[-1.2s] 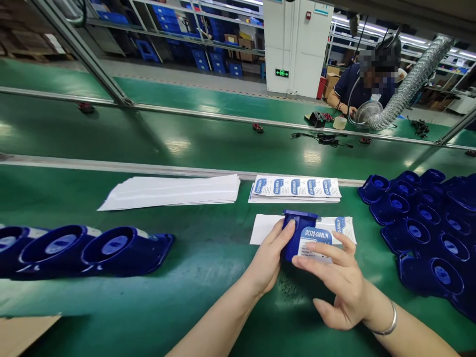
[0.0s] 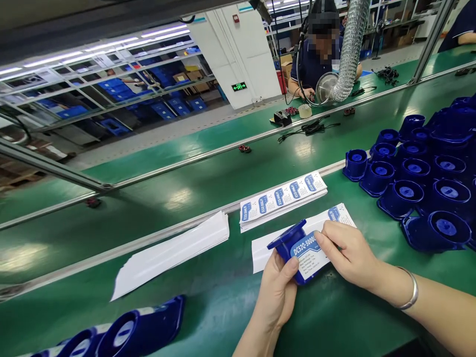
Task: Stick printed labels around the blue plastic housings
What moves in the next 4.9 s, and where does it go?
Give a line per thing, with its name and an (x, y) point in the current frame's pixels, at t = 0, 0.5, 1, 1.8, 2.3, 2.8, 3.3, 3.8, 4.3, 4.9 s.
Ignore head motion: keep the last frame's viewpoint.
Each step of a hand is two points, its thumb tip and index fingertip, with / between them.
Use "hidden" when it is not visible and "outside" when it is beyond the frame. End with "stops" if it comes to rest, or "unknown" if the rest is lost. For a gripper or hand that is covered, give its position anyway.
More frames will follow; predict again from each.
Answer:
blue plastic housing: (295, 254) (299, 260) (298, 268) (312, 275) (314, 258) (315, 258) (316, 258) (316, 258) (315, 270) (315, 259)
blue and white printed label: (309, 255) (307, 266) (305, 277) (310, 282) (310, 261) (312, 261) (312, 260) (312, 261) (312, 277) (314, 262)
left hand: (298, 254)/(295, 233) (295, 265)/(295, 241) (291, 281)/(295, 241) (294, 259)/(335, 267) (299, 243)/(327, 256) (300, 243)/(330, 255) (302, 243)/(331, 260) (302, 243)/(332, 261) (300, 246)/(319, 243) (313, 255)/(318, 233)
right hand: (318, 236)/(334, 255) (313, 242)/(330, 260) (310, 243)/(319, 256) (323, 235)/(297, 231) (317, 225)/(303, 229) (317, 223)/(304, 227) (317, 222)/(305, 229) (317, 223)/(306, 232) (332, 264)/(311, 240) (327, 234)/(313, 225)

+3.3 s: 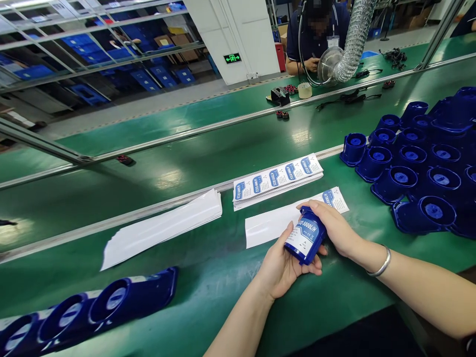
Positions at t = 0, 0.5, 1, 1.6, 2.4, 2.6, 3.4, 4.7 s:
blue plastic housing: (306, 236) (307, 236) (305, 246) (306, 237) (307, 229) (308, 230) (302, 241) (296, 250)
blue and white printed label: (303, 238) (303, 238) (302, 252) (305, 240) (305, 232) (306, 233) (299, 245) (293, 257)
left hand: (294, 223)/(321, 239) (294, 223)/(322, 239) (292, 224)/(311, 222) (304, 233)/(310, 213) (314, 246)/(306, 209) (315, 256)/(306, 208) (289, 220)/(306, 218) (295, 228)/(301, 228)
right hand: (310, 202)/(298, 209) (310, 203)/(298, 212) (323, 240)/(303, 218) (319, 214)/(306, 205) (317, 207)/(306, 202) (318, 205)/(307, 201) (316, 228)/(302, 210) (311, 245)/(293, 225)

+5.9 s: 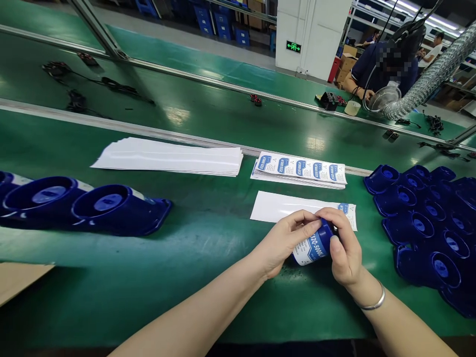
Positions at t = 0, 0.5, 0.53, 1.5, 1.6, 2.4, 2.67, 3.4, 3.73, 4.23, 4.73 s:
blue plastic housing: (313, 243) (319, 237) (318, 237) (319, 244) (321, 244) (323, 237) stops
blue and white printed label: (309, 249) (315, 241) (315, 241) (317, 246) (318, 247) (321, 239) stops
left hand: (324, 223)/(323, 226) (331, 252)/(324, 222) (330, 253)/(323, 222) (330, 263)/(325, 235) (329, 268)/(328, 233) (329, 255)/(329, 218) (326, 261)/(329, 218) (329, 260)/(327, 222) (329, 257)/(324, 220) stops
right hand: (333, 240)/(321, 217) (334, 231)/(321, 213) (333, 230)/(321, 213) (326, 220)/(314, 217) (327, 219)/(316, 216) (335, 210)/(323, 211) (334, 211)/(324, 213) (332, 211)/(322, 215) stops

